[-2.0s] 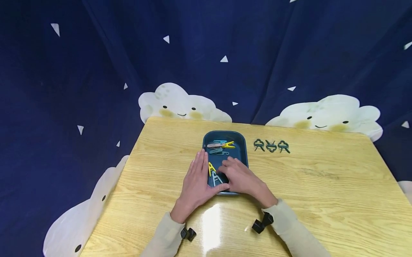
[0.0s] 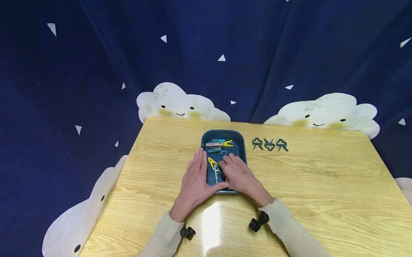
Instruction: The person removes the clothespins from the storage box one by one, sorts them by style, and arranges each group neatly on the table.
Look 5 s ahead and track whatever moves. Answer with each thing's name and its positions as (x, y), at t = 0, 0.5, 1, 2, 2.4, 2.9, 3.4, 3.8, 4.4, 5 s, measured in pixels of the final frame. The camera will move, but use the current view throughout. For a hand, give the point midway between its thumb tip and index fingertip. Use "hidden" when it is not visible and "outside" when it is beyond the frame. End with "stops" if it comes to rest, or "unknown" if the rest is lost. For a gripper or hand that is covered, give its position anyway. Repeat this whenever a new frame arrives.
light blue clothespin with hook: (216, 171) (217, 174) (217, 174) (217, 172) (217, 171) (216, 171) (217, 172) (218, 170) (233, 156) (252, 148)
right hand: (220, 174) (218, 174) (218, 175) (219, 172) (218, 175) (218, 174) (218, 174) (218, 174) (233, 161) (251, 152)

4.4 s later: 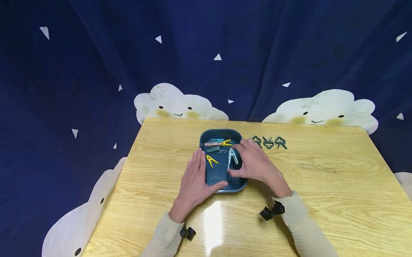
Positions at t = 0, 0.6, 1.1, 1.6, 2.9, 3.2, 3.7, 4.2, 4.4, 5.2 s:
light blue clothespin with hook: (232, 155) (251, 146) (257, 148) (258, 153) stops
pink clothespin with hook: (211, 144) (211, 144) (211, 144) (211, 144) (211, 144) (211, 144) (211, 144) (211, 144) (210, 147) (217, 163)
dark teal clothespin with hook: (213, 150) (213, 150) (213, 150) (213, 150) (213, 150) (213, 150) (213, 150) (213, 150) (212, 153) (213, 166)
yellow clothespin: (211, 161) (211, 161) (211, 161) (211, 161) (211, 161) (211, 161) (211, 161) (211, 161) (211, 161) (210, 170)
right hand: (232, 160) (250, 151) (257, 152) (258, 154) (254, 148) (238, 153) (221, 162) (217, 147) (218, 151) (223, 168)

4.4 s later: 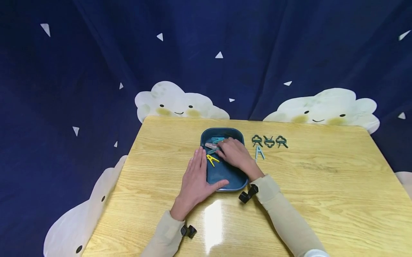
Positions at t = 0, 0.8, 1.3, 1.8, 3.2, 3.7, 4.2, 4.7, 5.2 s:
pink clothespin with hook: (211, 146) (218, 161) (217, 160) (217, 160) (221, 157) (220, 157) stops
dark teal clothespin with hook: (213, 151) (214, 164) (213, 168) stops
yellow clothespin: (212, 160) (211, 169) (210, 172) stops
right hand: (219, 149) (224, 167) (228, 161) (228, 163) (227, 165) (226, 163) (220, 161) (222, 161) (223, 164)

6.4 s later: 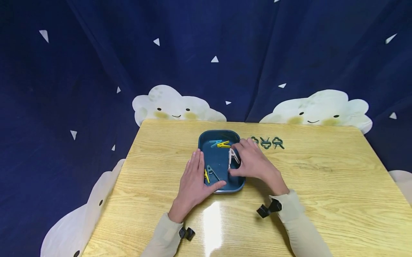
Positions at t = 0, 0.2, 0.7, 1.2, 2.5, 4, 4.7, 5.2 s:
pink clothespin with hook: (232, 155) (239, 153) (257, 150) (268, 152) stops
dark teal clothespin with hook: (210, 171) (210, 171) (210, 171) (210, 171) (210, 171) (211, 171) (218, 170) (219, 170)
right hand: (232, 159) (239, 157) (257, 154) (268, 156) (267, 156) (219, 178) (219, 171) (221, 173)

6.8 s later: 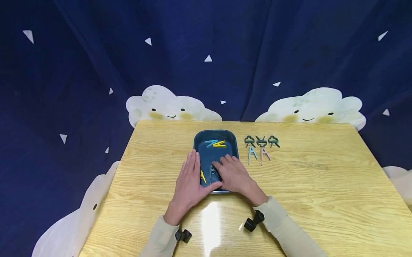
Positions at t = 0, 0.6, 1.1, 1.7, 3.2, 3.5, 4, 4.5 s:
dark teal clothespin with hook: (212, 171) (215, 172) (218, 169) (231, 160) (278, 153) stops
right hand: (215, 173) (216, 176) (217, 175) (231, 165) (277, 156) (276, 157) (277, 155) (267, 153)

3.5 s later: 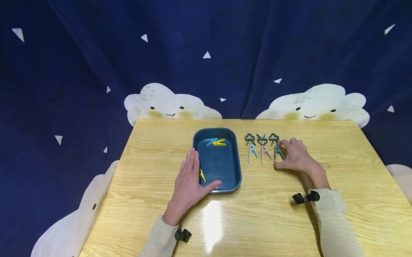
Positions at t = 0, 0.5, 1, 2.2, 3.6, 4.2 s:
right hand: (277, 155) (278, 153) (267, 151) (206, 177) (207, 173) (209, 174)

